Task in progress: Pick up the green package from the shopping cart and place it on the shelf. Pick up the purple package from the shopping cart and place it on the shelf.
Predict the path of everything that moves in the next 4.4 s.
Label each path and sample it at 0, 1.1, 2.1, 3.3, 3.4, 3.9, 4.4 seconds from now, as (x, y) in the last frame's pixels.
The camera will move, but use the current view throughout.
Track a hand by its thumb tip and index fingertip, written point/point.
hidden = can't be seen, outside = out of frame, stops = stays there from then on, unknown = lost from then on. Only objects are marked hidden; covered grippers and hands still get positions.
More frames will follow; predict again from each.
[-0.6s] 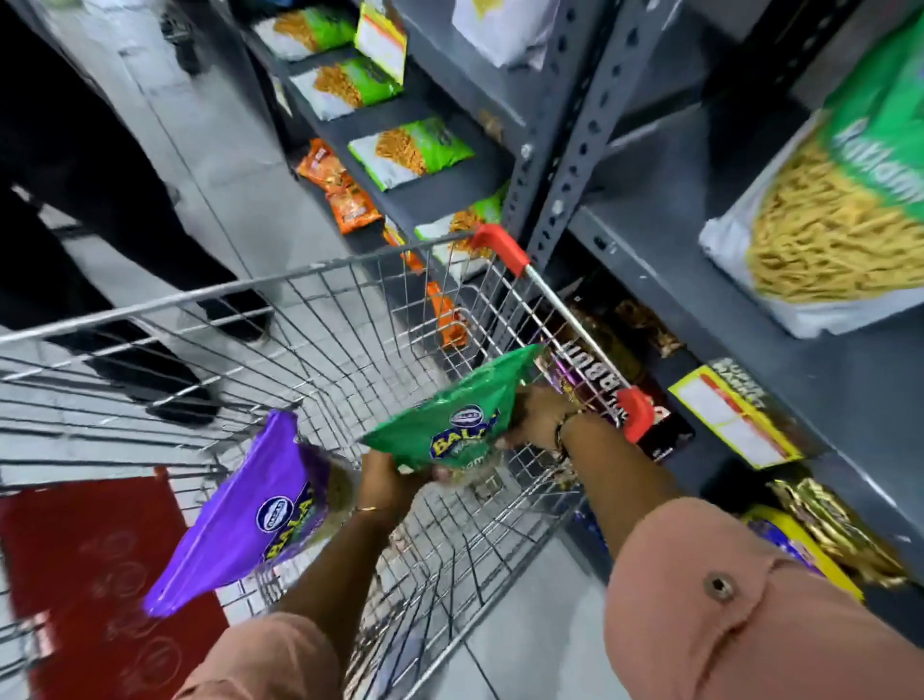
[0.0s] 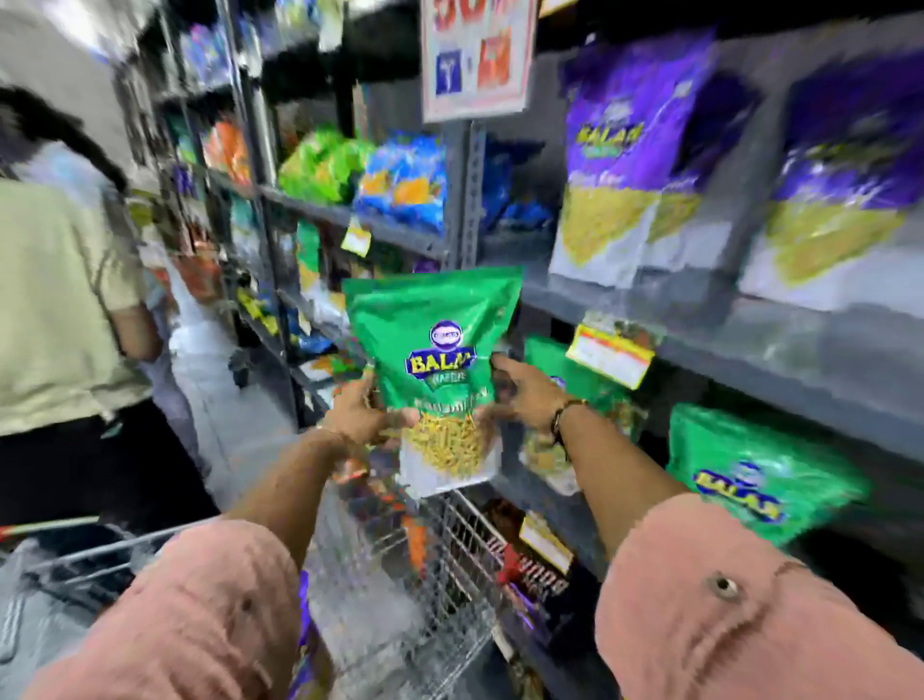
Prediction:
green Balaji Ratlami Sev package: (440, 378) outside hidden hidden hidden outside outside
purple Balaji Aloo Sev package: (308, 642) hidden hidden (281, 668) (279, 653) (359, 443) (602, 159)
left hand: (411, 425)/(407, 402) outside (552, 363)/(514, 320) (298, 699)/outside outside (334, 492)/(322, 476) (550, 206)/(554, 210)
right hand: (481, 418)/(479, 370) outside (574, 361)/(615, 286) (323, 665)/(318, 645) (329, 656)/(318, 636) (391, 484)/(397, 463) (616, 200)/(652, 217)

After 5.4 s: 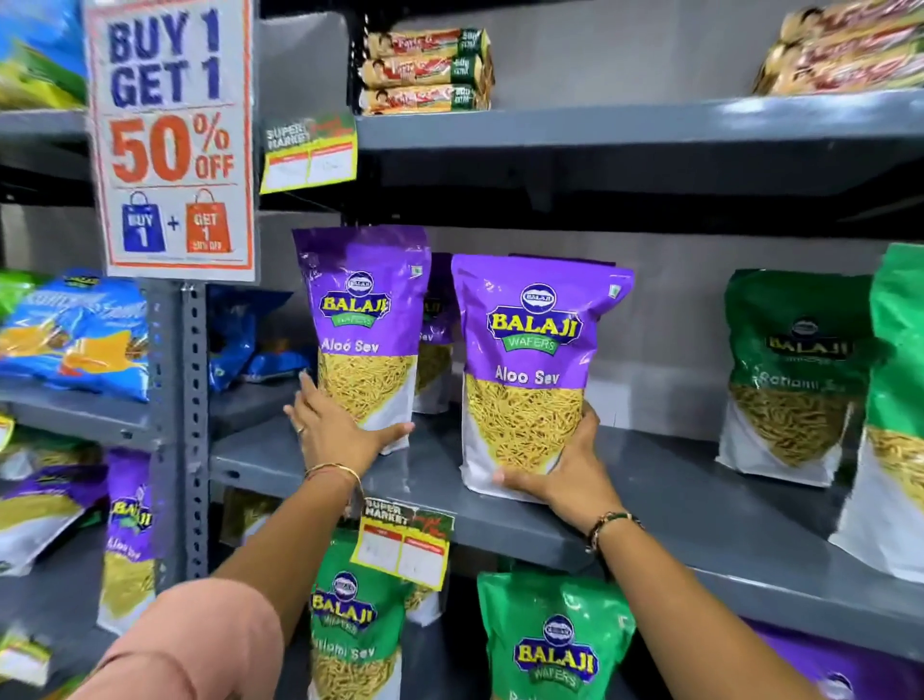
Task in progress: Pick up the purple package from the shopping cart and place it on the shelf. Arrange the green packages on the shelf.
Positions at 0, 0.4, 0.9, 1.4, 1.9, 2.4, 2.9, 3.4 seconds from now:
green Balaji Ratlami Sev package: outside outside outside outside (833, 391) (781, 384) (759, 379) (766, 376)
left hand: (414, 424)/(306, 377) (399, 428)/(317, 376) (395, 427)/(316, 374) (502, 401)/(429, 342) outside/(912, 410) outside/(859, 430) outside/(818, 421) outside/(811, 429)
right hand: (489, 478)/(560, 395) (485, 466)/(549, 413) (485, 457)/(544, 412) (594, 446)/(656, 390) outside outside outside outside

